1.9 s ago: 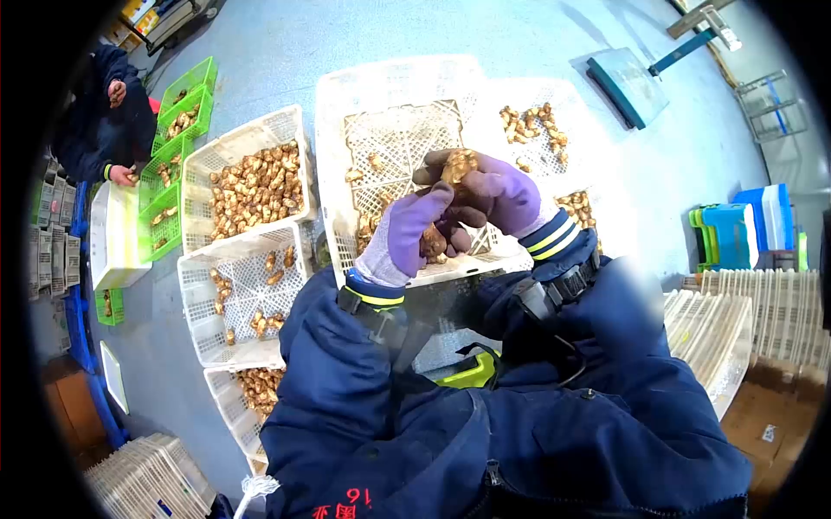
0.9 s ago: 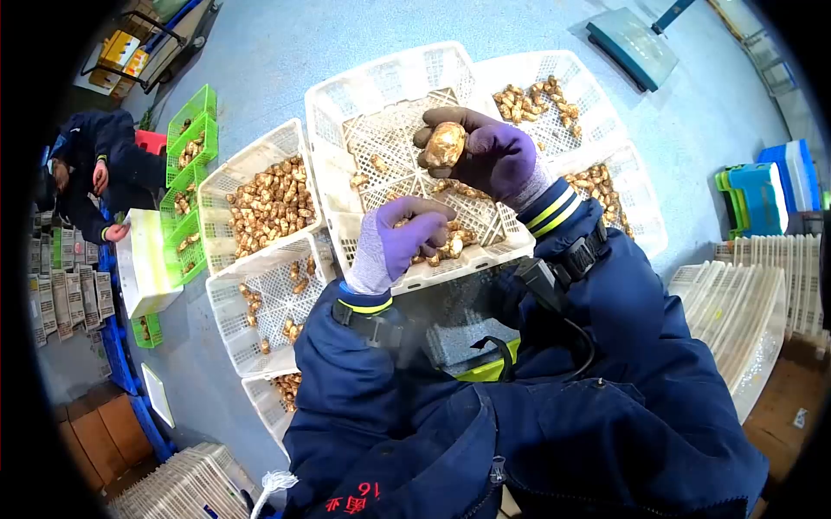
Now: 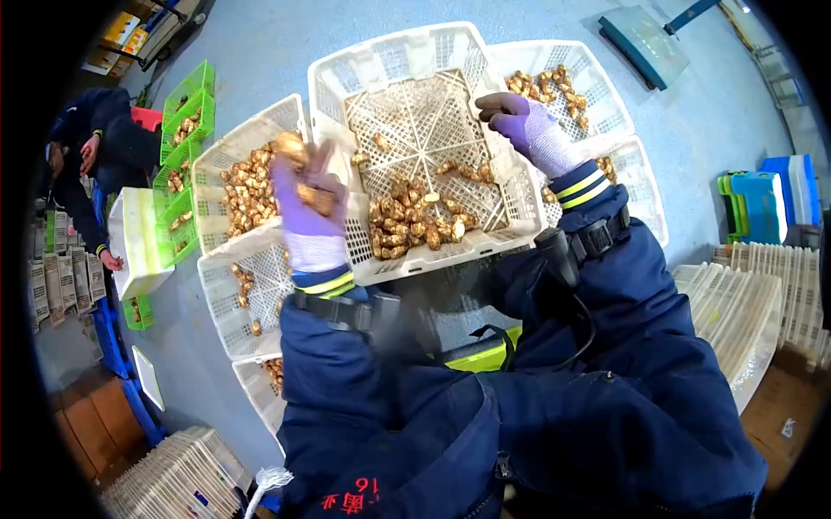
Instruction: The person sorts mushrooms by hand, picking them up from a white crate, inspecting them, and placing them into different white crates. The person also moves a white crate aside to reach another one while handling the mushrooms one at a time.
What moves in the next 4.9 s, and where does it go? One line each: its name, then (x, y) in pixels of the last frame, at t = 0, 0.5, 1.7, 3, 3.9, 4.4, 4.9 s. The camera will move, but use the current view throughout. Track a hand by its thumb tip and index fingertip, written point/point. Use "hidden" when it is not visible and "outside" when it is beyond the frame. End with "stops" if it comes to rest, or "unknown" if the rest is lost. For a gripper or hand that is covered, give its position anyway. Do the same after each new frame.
dark brown capped mushroom: (316, 199) (301, 215) (350, 239) (343, 233) (393, 221) (303, 237) (277, 242)
long tapered mushroom: (473, 173) (439, 167) (345, 222) (340, 220) (323, 216) (311, 214) (287, 221)
thick tan mushroom: hidden hidden (356, 198) (338, 196) (305, 199) (281, 202) (263, 218)
small round-capped mushroom: (380, 141) (380, 141) (380, 141) (369, 148) (317, 155) (275, 163) (266, 186)
small tan mushroom: (360, 158) (360, 158) (360, 158) (360, 158) (360, 158) (360, 158) (349, 130)
left hand: (278, 159)/(305, 147) (291, 185)/(291, 158) (337, 196)/(354, 184) (309, 194)/(345, 182) (353, 171)/(383, 150) (243, 203)/(279, 160) (238, 208)/(262, 179)
right hand: (496, 121)/(482, 104) (459, 172)/(466, 167) (354, 137)/(352, 121) (372, 149)/(361, 136) (378, 170)/(357, 141) (453, 143)/(442, 133) (359, 134)/(343, 120)

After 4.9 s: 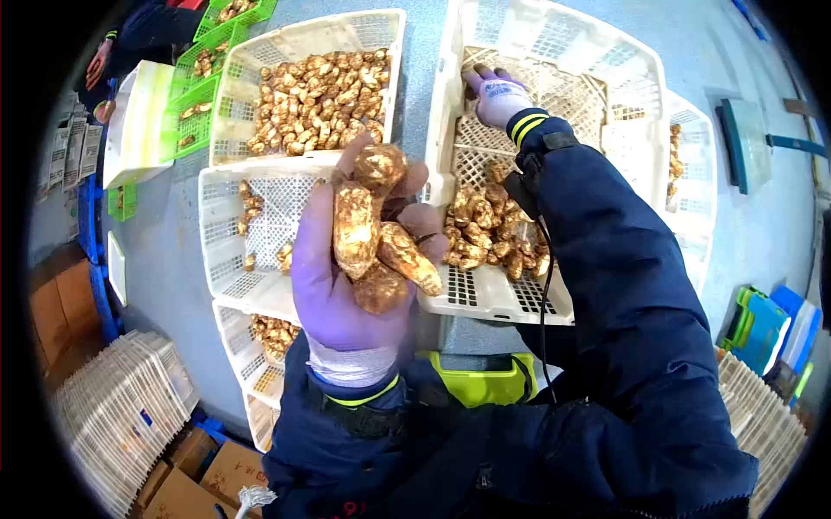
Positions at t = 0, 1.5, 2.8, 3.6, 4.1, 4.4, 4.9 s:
dark brown capped mushroom: (379, 288) (621, 337) (629, 317) (625, 354) (630, 357) (606, 345) (595, 334)
long tapered mushroom: (409, 258) (632, 341) (687, 388) (707, 377) (719, 342) (675, 296) (644, 296)
thick tan mushroom: (356, 227) hidden (684, 377) (721, 365) (669, 326) (653, 312) (621, 286)
small tan mushroom: (470, 91) (722, 405) (728, 462) (702, 420) (683, 433) hidden hidden
left hand: (307, 192)/(368, 144) (674, 277)/(673, 291) (661, 292)/(675, 254) (680, 323)/(675, 310) (691, 310)/(683, 295) (667, 300)/(661, 276) (642, 294)/(646, 271)
right hand: (478, 102)/(465, 73) (688, 328)/(694, 287) (702, 370)/(691, 375) (736, 374)/(727, 331) (707, 362)/(723, 311) (664, 311)/(690, 265) (674, 320)/(687, 254)

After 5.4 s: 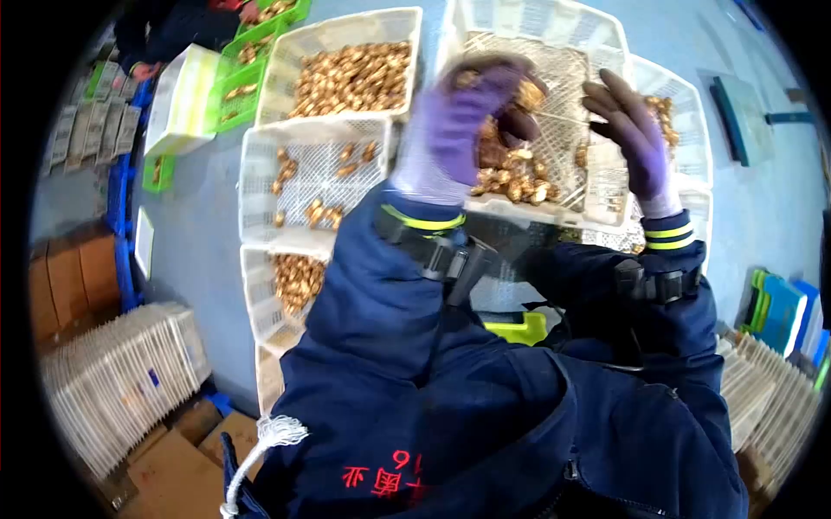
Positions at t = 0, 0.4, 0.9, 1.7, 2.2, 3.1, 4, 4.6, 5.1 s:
large white plastic crate: (530, 110) (512, 124) (516, 123) (528, 101) stops
dark brown capped mushroom: (490, 145) (268, 326) hidden hidden hidden hidden hidden hidden hidden
long tapered mushroom: (526, 93) (256, 302) hidden hidden hidden hidden hidden hidden hidden
thick tan mushroom: (467, 80) (330, 175) (229, 282) (454, 104) (458, 103) (408, 88) (532, 117) (553, 104) (561, 128)
mottled brown mushroom: hidden hidden hidden hidden (532, 112) (421, 71) (555, 88) (581, 95) hidden
stout golden mushroom: hidden hidden hidden hidden hidden (515, 169) (631, 107) (649, 107) (602, 99)
left hand: (483, 89)/(498, 75) (239, 301)/(246, 283) (210, 276)/(214, 242) (466, 85)/(473, 63) (490, 111)/(491, 84) (397, 53)/(405, 39) (558, 97)/(559, 57) (584, 111)/(589, 85) (581, 97)/(587, 89)
right hand: (618, 114)/(603, 75) (570, 134)/(561, 107) (582, 132)/(573, 109) (568, 139)/(580, 141) (519, 109)/(530, 118) (519, 188)/(522, 179) (631, 120)/(606, 83) (658, 116)/(622, 105) (606, 114)/(602, 98)

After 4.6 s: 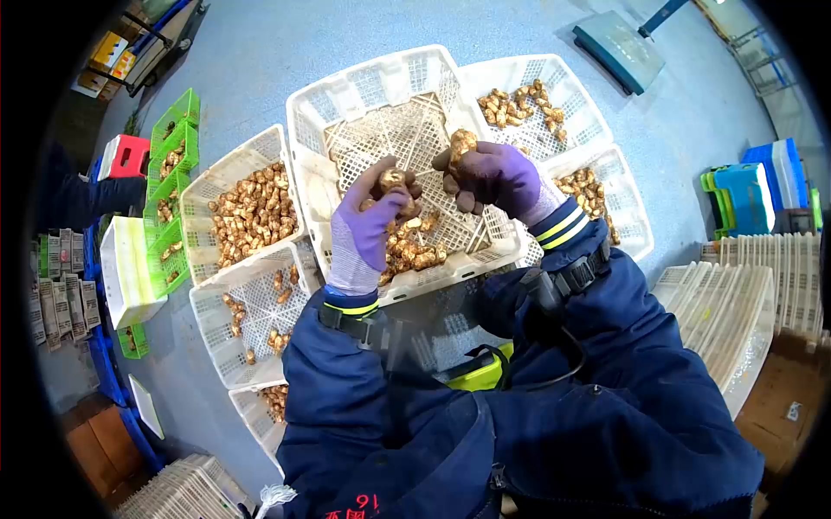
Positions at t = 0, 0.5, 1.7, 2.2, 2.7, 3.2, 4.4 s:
thick tan mushroom: (371, 208) (388, 226) (375, 189) (386, 186) (473, 194) (446, 186) (443, 190)
stout golden mushroom: (461, 148) (419, 167) (433, 168) (488, 135) hidden hidden hidden
left hand: (400, 197)/(398, 164) (388, 189)/(399, 169) (362, 196)/(369, 162) (384, 193)/(376, 169) (467, 200)/(476, 195) (449, 203)/(427, 175) (447, 209)/(427, 167)
right hand: (468, 156)/(439, 162) (425, 183)/(422, 163) (448, 178)/(427, 142) (496, 155)/(476, 114) (498, 199)/(470, 174) (462, 190)/(452, 167) (455, 187)/(444, 166)

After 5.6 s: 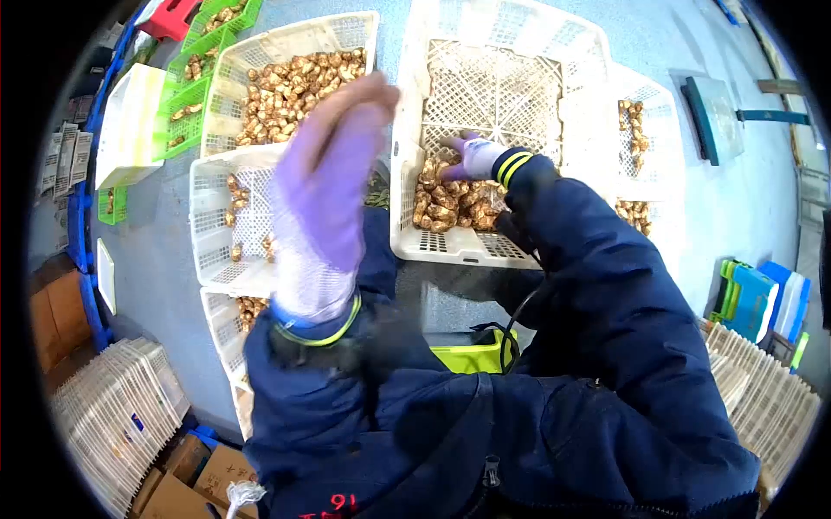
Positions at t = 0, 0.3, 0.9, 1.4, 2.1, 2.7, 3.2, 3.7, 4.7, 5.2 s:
small tan mushroom: hidden hidden hidden (564, 182) (564, 124) (578, 141) hidden hidden hidden hidden
pale-stemmed mushroom: hidden hidden hidden hidden (625, 170) (650, 154) (634, 163) (568, 144) (559, 134) hidden
small round-capped mushroom: hidden hidden hidden (590, 218) (636, 202) (656, 188) (654, 201) (671, 150) (588, 154) (420, 156)
mottled brown mushroom: hidden hidden hidden hidden hidden (617, 211) (617, 211) (617, 211) (617, 211) (563, 167)
left hand: (351, 125)/(367, 95) (379, 106)/(399, 97) (395, 101)/(412, 93) (582, 193)/(574, 159) (561, 129)/(549, 107) (573, 157)/(570, 127) (623, 166)/(618, 151) (573, 127)/(582, 132) (579, 137)/(575, 142) (419, 117)/(440, 100)
right hand: (443, 178)/(443, 140) (440, 195)/(439, 162) (460, 202)/(466, 194) (602, 164)/(573, 171) (658, 178)/(629, 135) (677, 169)/(652, 121) (674, 182)/(655, 143) (674, 176)/(660, 137) (636, 181)/(656, 121) (540, 170)/(545, 155)

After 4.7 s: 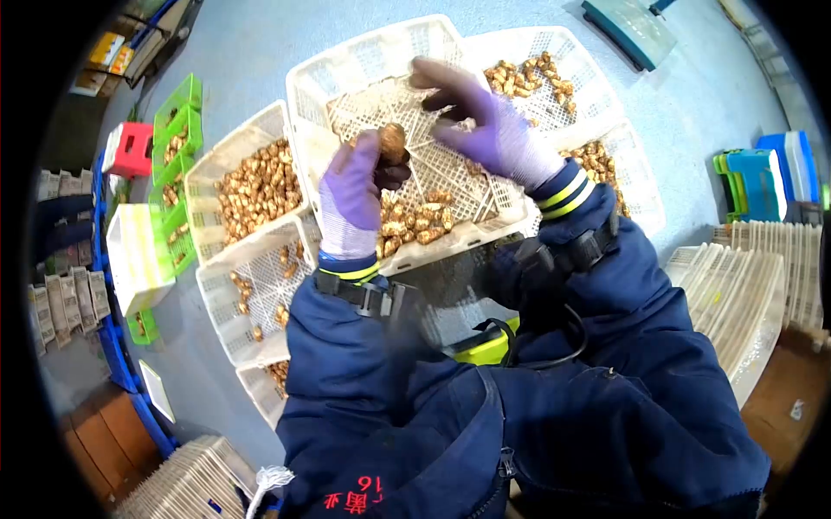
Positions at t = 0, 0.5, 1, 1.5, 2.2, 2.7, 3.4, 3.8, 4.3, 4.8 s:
small round-capped mushroom: (391, 140) (286, 210) (290, 213) (294, 217) (345, 205) (357, 199) (344, 198) (353, 201) (253, 274) hidden
mottled brown mushroom: (475, 169) (411, 159) (355, 154) (262, 189) (334, 167) (362, 154) (343, 162) (297, 193) (237, 241) hidden
stubby brown mushroom: hidden hidden hidden (411, 205) (389, 142) (403, 132) (400, 110) (389, 145) hidden hidden
left hand: (361, 137)/(385, 137) (269, 189)/(285, 169) (320, 209)/(307, 182) (276, 184)/(290, 151) (340, 177)/(343, 145) (354, 175)/(362, 126) (347, 170)/(345, 146) (351, 175)/(358, 151) (241, 237)/(248, 208) (199, 376)/(198, 358)
right hand: (443, 131)/(422, 75) (455, 164)/(457, 148) (368, 160)/(366, 143) (428, 221)/(419, 211) (391, 123)/(368, 130) (419, 150)/(383, 94) (415, 100)/(402, 116) (399, 147)/(381, 125) (401, 128)/(388, 103) (419, 171)/(405, 159)

